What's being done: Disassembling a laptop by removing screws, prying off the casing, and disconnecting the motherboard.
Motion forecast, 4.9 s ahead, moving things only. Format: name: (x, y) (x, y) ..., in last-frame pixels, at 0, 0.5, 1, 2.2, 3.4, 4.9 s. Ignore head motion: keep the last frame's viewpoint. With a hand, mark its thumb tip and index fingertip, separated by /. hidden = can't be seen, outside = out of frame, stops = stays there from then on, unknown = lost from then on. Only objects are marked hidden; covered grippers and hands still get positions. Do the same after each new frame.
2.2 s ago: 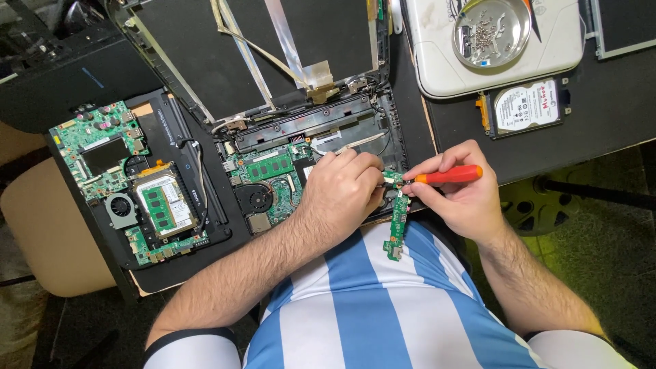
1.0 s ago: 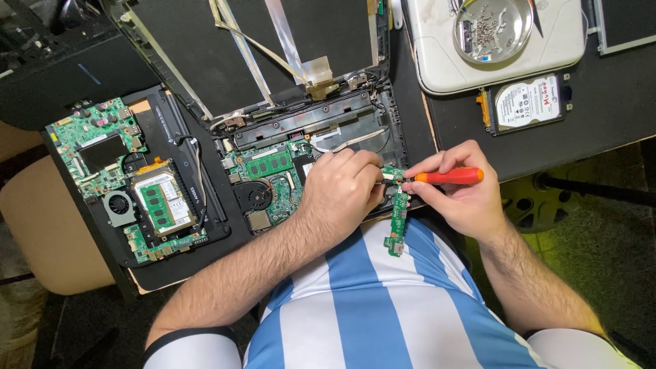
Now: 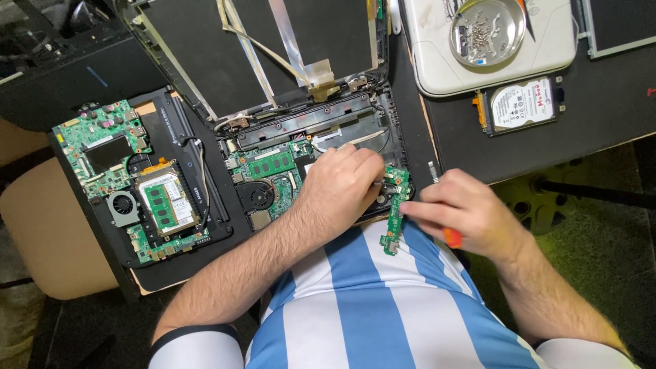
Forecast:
orange-red screwdriver: (445, 213) (486, 210) (570, 184) (510, 201) (459, 187) (368, 210)
small L-shaped green circuit board: (396, 208) (452, 196) (536, 155) (494, 160) (498, 145) (498, 145)
left hand: (372, 181)/(373, 178) (375, 173)/(388, 146) (386, 185)/(396, 170) (384, 184)/(389, 176) (310, 192)/(307, 197) (322, 199)/(317, 200)
right hand: (412, 214)/(403, 208) (445, 205)/(447, 195) (535, 157)/(609, 121) (485, 183)/(480, 166) (437, 172)/(435, 165) (348, 212)/(352, 205)

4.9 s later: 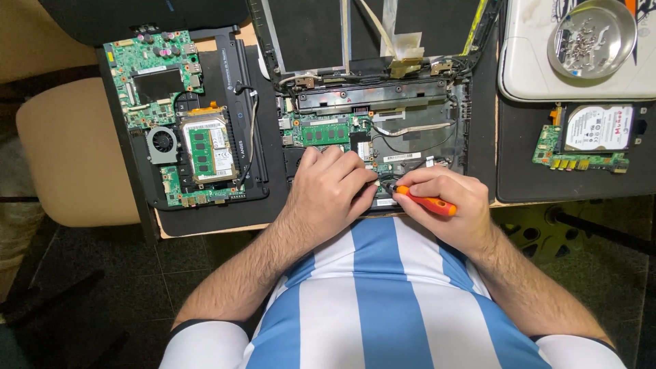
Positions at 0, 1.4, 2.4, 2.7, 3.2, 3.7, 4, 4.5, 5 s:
orange-red screwdriver: (422, 200) (491, 220) (604, 181) (620, 154) (513, 171) (496, 161) (495, 162) (512, 159) (513, 158)
short black cable with white connectors: (392, 178) (421, 182) (572, 136) (581, 123) (587, 126) stops
left hand: (376, 179)/(370, 179) (383, 170)/(383, 167) (389, 182)/(385, 175) (341, 179)/(342, 184) (380, 192)/(377, 182) (398, 168)/(386, 173) (398, 169)/(387, 172) (399, 176)/(384, 157) (403, 174)/(391, 167)
right hand: (398, 198)/(407, 191) (449, 203)/(448, 206) (591, 136)/(595, 137) (594, 131)/(614, 113) (474, 150)/(487, 148) (465, 136)/(477, 136) (462, 138)/(474, 135) (486, 130)/(497, 128) (483, 128)/(495, 127)

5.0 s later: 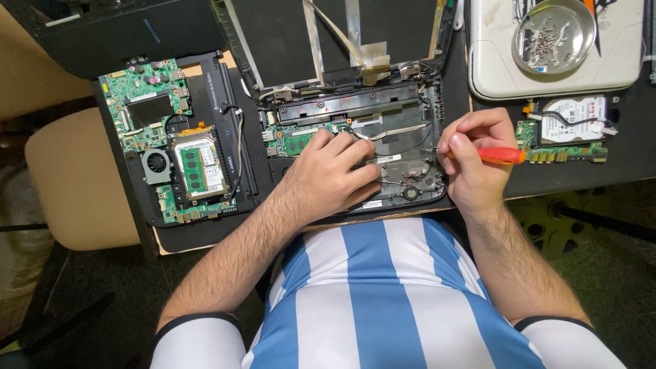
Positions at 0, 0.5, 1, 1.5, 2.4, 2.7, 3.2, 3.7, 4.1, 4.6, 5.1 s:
orange-red screwdriver: (486, 155) (483, 159) (471, 165) (470, 169) (454, 165) (455, 164) (431, 147) (290, 114) (296, 125) (304, 139) (300, 145)
left hand: (383, 178)/(370, 172) (279, 190)/(280, 190) (271, 201)/(270, 202) (279, 190)/(276, 191) (309, 178)/(313, 193) (319, 185)/(316, 191) (282, 165)/(262, 147) (265, 131)/(246, 104) (258, 132)/(247, 107) stops
right hand: (454, 128)/(466, 126) (452, 133)/(466, 129) (440, 138)/(453, 137) (436, 146)/(456, 139) (435, 148)/(454, 140) (434, 147)/(455, 140) (411, 143)/(452, 117) (273, 128)/(280, 115) (276, 133)/(282, 127) (285, 141)/(294, 134) (280, 145)/(295, 141)

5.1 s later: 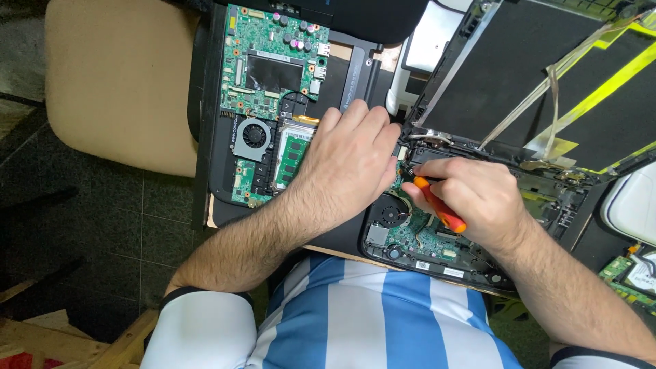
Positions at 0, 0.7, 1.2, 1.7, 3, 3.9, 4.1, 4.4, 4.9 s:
orange-red screwdriver: (437, 202) (431, 205) (459, 170) (453, 165) (459, 164) (469, 176) (461, 169) (463, 162) (476, 160)
left hand: (389, 157)/(394, 131) (389, 157)/(394, 132) (396, 157)/(391, 134) (396, 157)/(391, 135) (393, 156)/(393, 132) (399, 162)/(389, 128) (401, 156)/(396, 150) (402, 157)/(403, 148) (419, 174)/(403, 151)
right hand: (411, 189)/(433, 196) (408, 189)/(428, 199) (426, 164)/(463, 150) (424, 158)/(458, 152) (427, 157)/(461, 151) (435, 171)/(477, 172) (435, 165)/(470, 163) (439, 159)/(472, 156) (452, 156)/(488, 153)

